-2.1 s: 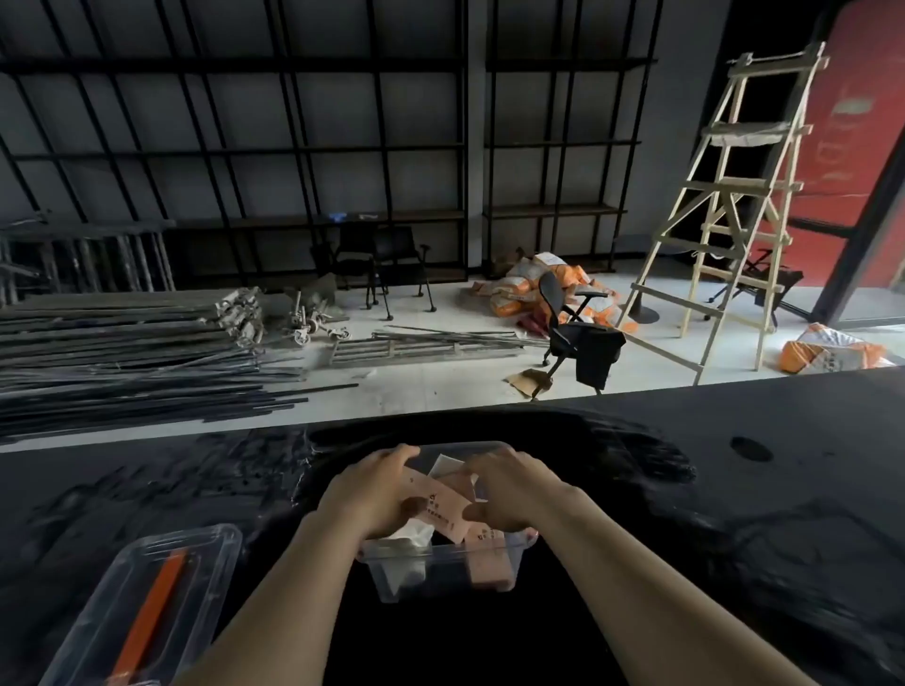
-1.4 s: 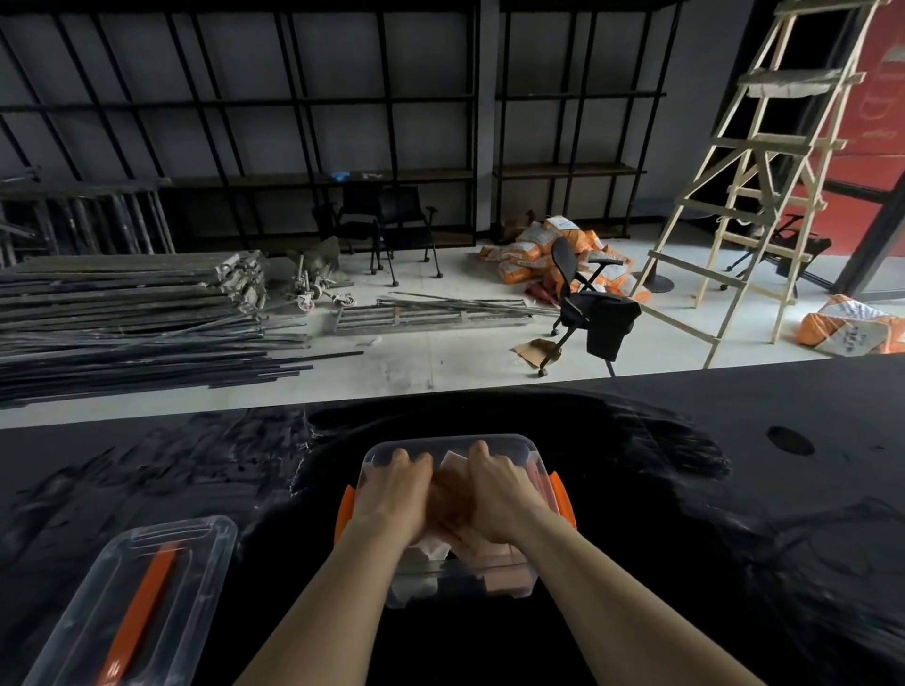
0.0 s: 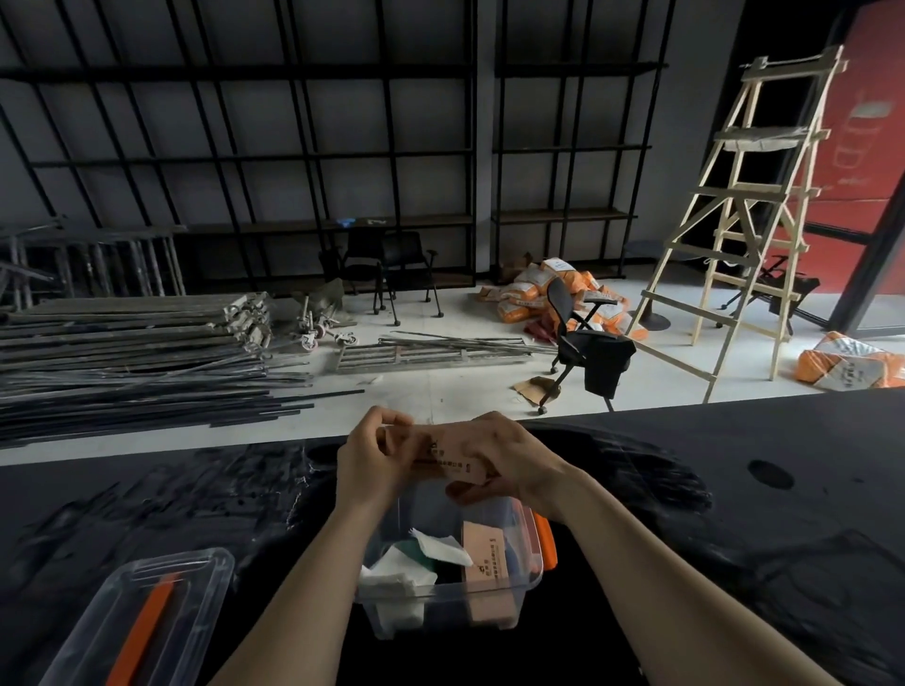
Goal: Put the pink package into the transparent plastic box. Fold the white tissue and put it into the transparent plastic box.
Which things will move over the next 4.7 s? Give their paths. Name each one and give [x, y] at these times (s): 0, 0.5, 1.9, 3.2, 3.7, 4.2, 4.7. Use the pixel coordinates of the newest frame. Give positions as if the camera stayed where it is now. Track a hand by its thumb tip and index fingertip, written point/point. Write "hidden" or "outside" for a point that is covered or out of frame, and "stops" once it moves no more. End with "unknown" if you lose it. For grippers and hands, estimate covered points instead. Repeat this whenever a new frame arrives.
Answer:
pink package: [444, 451] [475, 457] [477, 562] [480, 540] stops
crumpled white tissue: [397, 579] [397, 579] [397, 579] [445, 562] [447, 586] [439, 587] [439, 587]
flat white tissue: [441, 547] [441, 547] [441, 547] [446, 511] [439, 547] [446, 553] [446, 550]
green bottle with white cap: [412, 553] [412, 553] hidden hidden [418, 502] [416, 521] [413, 556]
left hand: [424, 429]/[409, 428] [459, 476]/[450, 455] [393, 543]/[416, 524] [407, 566]/[410, 520] [425, 536]/[402, 481] [419, 559]/[419, 497] [397, 552]/[405, 504]
right hand: [465, 449]/[454, 450] [500, 435]/[482, 411] [486, 555]/[478, 537] [461, 505]/[456, 510] [433, 570]/[471, 571] [458, 578]/[485, 569] [453, 570]/[473, 551]

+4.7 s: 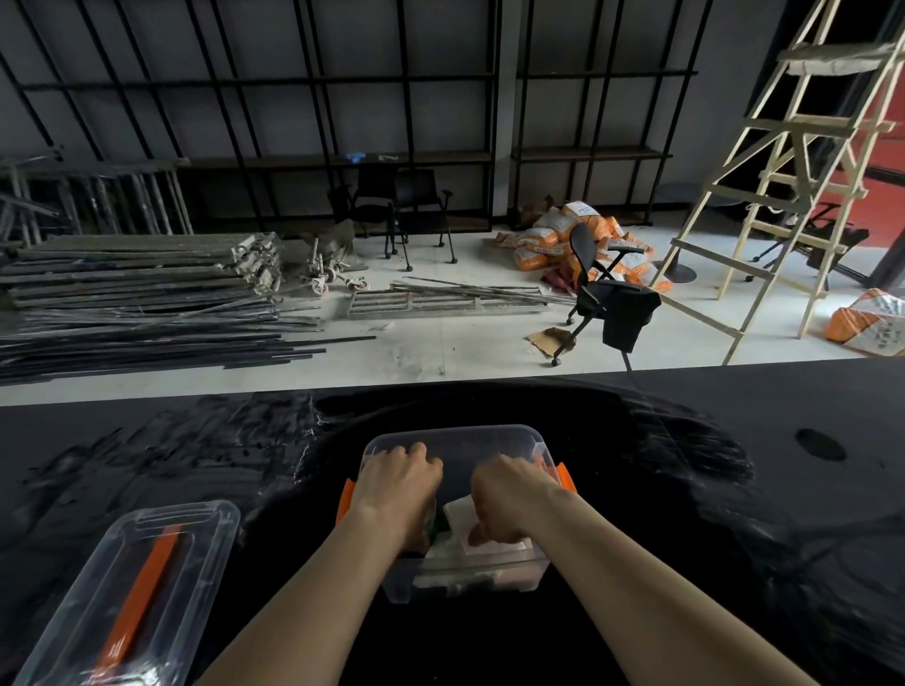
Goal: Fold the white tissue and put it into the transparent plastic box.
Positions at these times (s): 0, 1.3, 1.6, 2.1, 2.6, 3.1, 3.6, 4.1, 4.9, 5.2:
crumpled white tissue: [460, 563] [469, 532] [460, 447] [392, 384] [438, 413] [434, 400] [450, 401] [451, 417] [449, 414] [457, 426]
flat white tissue: [464, 519] [495, 427] [501, 393] [476, 421] [467, 414] hidden hidden hidden hidden hidden
green bottle with white cap: [428, 526] hidden [407, 517] stops
left hand: [410, 516]/[419, 466] [458, 534]/[461, 518] [467, 445]/[470, 424] [391, 390]/[396, 349] [449, 406]/[414, 366] [420, 376]/[418, 385] [466, 401]/[441, 385] [429, 392]/[418, 381] [450, 389]/[442, 387] [451, 387]/[455, 397]
right hand: [471, 539]/[492, 518] [517, 432]/[502, 377] [513, 404]/[513, 365] [477, 408]/[478, 401] [470, 398]/[454, 410] [436, 418]/[433, 409] [464, 413]/[455, 406] [469, 392]/[457, 400] [480, 390]/[457, 404] [489, 386]/[459, 398]

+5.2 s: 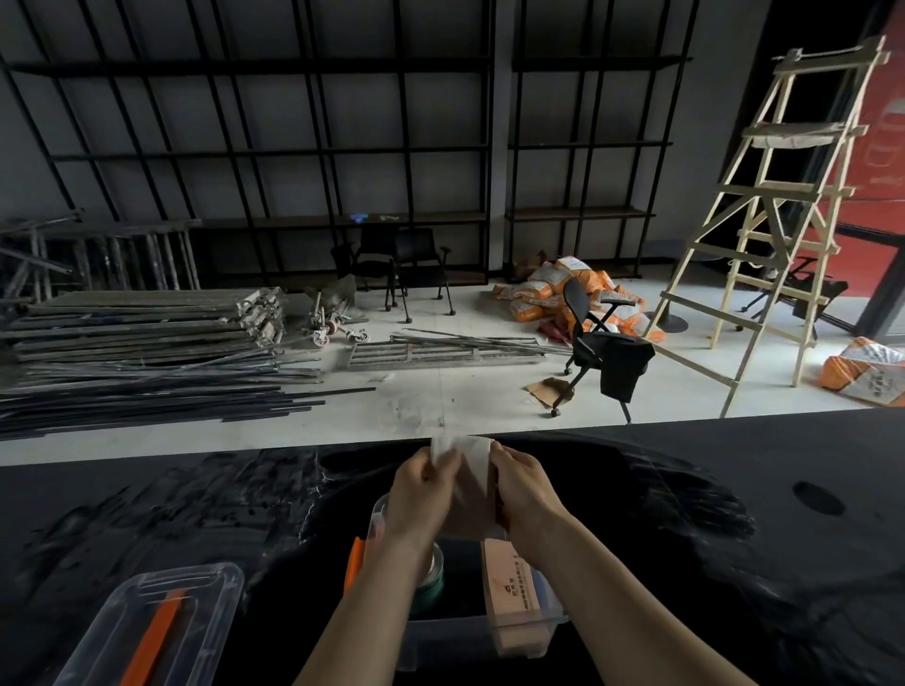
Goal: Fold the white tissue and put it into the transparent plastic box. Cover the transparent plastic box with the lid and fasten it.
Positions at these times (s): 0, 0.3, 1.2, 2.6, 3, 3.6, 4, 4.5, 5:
clear lid with orange handle: [153, 636] [153, 636] [153, 636] [153, 636] [153, 636] [153, 636] [153, 636] [153, 636] outside
crumpled white tissue: [464, 484] [459, 485] [438, 550] [446, 634] [446, 636] [446, 641] [446, 639] [442, 628] [442, 628]
left hand: [457, 445]/[461, 455] [454, 459]/[434, 457] [427, 524]/[433, 469] [473, 588]/[452, 563] unknown
right hand: [493, 444]/[465, 456] [479, 438]/[462, 459] [452, 554]/[454, 515] [475, 570]/[458, 578] [517, 583]/[478, 580] [469, 544]/[481, 553] [467, 525]/[485, 561] [369, 430]/[353, 466] [171, 646]/[196, 644]

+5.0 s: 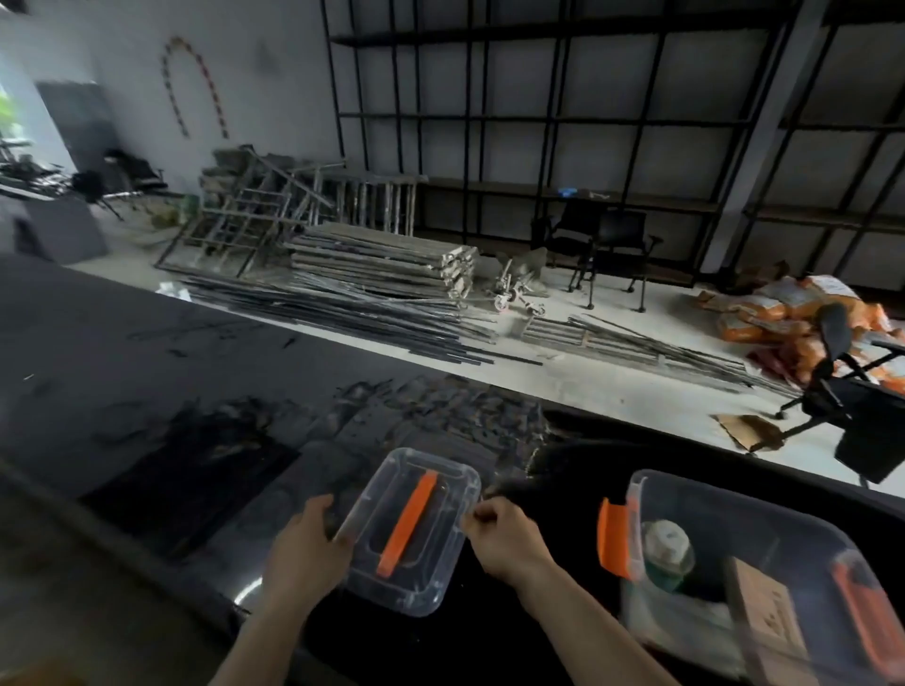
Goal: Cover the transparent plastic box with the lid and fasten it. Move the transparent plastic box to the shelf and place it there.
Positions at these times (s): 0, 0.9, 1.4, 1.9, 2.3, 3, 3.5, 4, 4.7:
transparent plastic box with orange latches: [749, 591] [749, 591] [749, 591] [749, 591] [749, 591] [749, 591] [749, 591] [754, 599] outside
clear lid with orange handle: [407, 528] [502, 419] [776, 482] [773, 566] [764, 564] [762, 567] [766, 567] [768, 560] outside
pink package: [766, 614] [766, 614] [766, 614] [766, 614] [766, 614] [766, 614] [766, 614] [766, 614] outside
crumpled white tissue: [686, 627] [686, 627] [686, 627] [686, 627] [686, 627] [686, 627] [686, 627] [686, 627] [851, 601]
green bottle with white cap: [666, 554] [666, 554] [666, 554] [666, 554] [666, 554] [666, 554] [666, 554] [666, 554] [864, 529]
left hand: [348, 527]/[325, 500] [412, 377]/[403, 355] [680, 438]/[658, 389] [678, 514]/[659, 465] [669, 507]/[649, 460] [661, 512]/[646, 529] [660, 505]/[653, 514] [698, 531]/[682, 491] outside/[883, 462]
right hand: [458, 513]/[467, 520] [578, 382]/[610, 355] [894, 481]/[883, 462] [897, 599]/[875, 595] [866, 577]/[868, 556] [869, 579]/[883, 605] [903, 601]/[874, 604] [872, 550]/[849, 547] outside

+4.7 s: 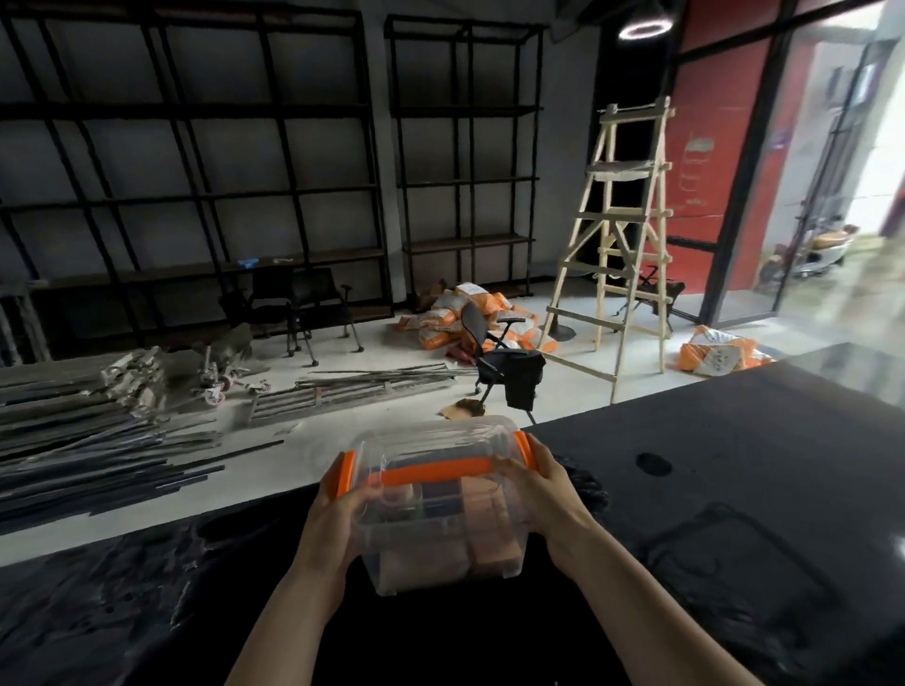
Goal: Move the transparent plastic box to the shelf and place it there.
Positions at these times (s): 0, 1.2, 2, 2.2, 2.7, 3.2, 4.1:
transparent plastic box with orange latches: [440, 516] hidden hidden hidden hidden hidden outside
clear lid with orange handle: [436, 474] hidden hidden hidden hidden hidden outside
pink package: [485, 505] hidden hidden hidden hidden hidden outside
crumpled white tissue: [421, 557] outside hidden hidden outside outside outside
green bottle with white cap: [400, 504] hidden hidden hidden hidden outside outside

